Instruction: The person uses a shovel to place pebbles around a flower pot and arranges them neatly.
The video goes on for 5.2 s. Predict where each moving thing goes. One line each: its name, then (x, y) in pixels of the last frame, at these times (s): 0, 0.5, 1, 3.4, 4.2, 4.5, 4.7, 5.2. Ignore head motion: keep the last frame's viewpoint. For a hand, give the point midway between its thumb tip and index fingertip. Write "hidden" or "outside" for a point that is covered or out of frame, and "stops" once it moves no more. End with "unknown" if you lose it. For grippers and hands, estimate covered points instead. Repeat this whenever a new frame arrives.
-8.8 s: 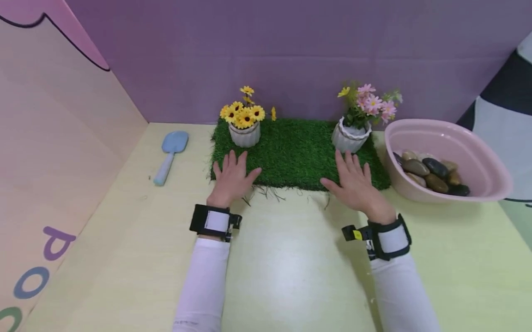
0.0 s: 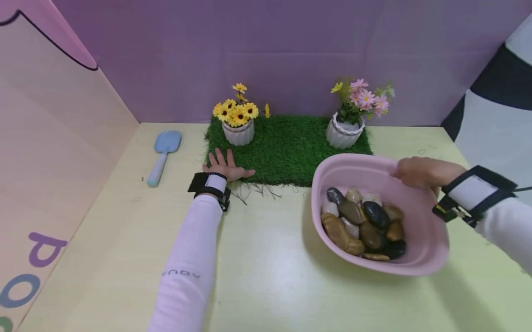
pink basin of pebbles: (378, 215) (360, 214) (348, 213) (310, 204) (304, 200) (302, 199) stops
right hand: (397, 178) (381, 178) (370, 177) (335, 166) (329, 163) (328, 162) stops

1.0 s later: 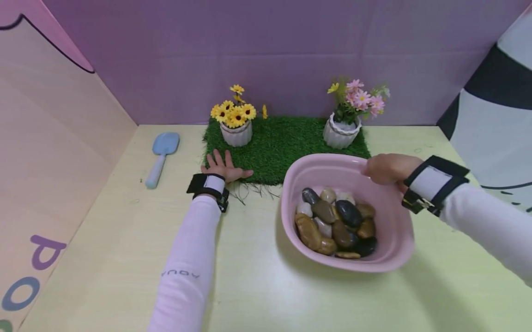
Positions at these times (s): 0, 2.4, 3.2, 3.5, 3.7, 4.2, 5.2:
pink basin of pebbles: (346, 212) (308, 203) (302, 199) (300, 199) (298, 197) stops
left hand: (215, 152) (217, 152) (209, 162) (209, 163) (210, 166) stops
right hand: (367, 176) (332, 166) (326, 163) (325, 162) stops

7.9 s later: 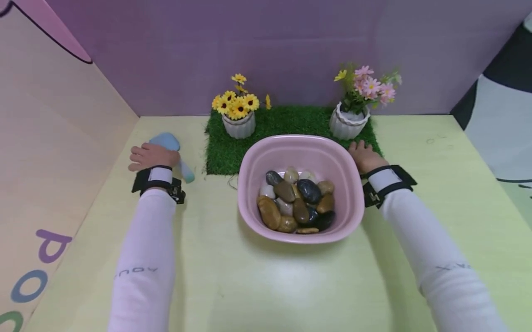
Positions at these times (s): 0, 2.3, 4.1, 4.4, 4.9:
light blue toy shovel: (173, 150) (173, 134) (211, 94) (225, 93) (247, 96)
left hand: (160, 150) (160, 131) (202, 80) (214, 77) (235, 77)

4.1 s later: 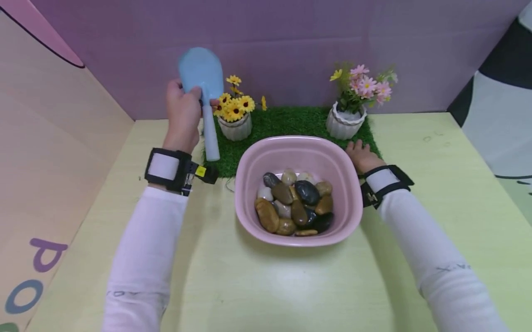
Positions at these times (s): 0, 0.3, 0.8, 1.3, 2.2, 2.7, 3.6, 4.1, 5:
light blue toy shovel: (205, 97) (219, 95) (241, 98) (259, 109) (265, 110) (271, 110) (272, 112) (275, 116) (282, 111)
left hand: (196, 82) (208, 79) (229, 79) (248, 89) (253, 87) (261, 85) (260, 85) (260, 89) (261, 99)

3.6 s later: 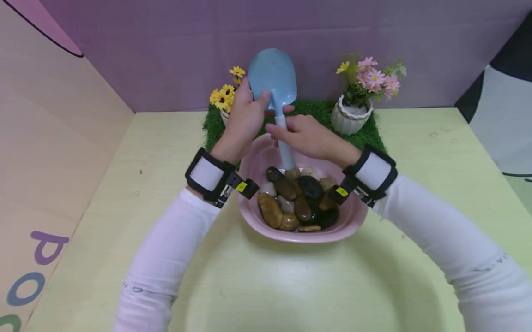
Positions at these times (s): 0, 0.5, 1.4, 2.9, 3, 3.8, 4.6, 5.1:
light blue toy shovel: (278, 105) (280, 109) (287, 104) (291, 108) (295, 107) (315, 100) (322, 137) (333, 138)
left hand: (266, 77) (266, 81) (266, 91) (257, 155) stops
right hand: (273, 133) (277, 135) (286, 128) (291, 130) (295, 129) (316, 118) (335, 135) (344, 139)

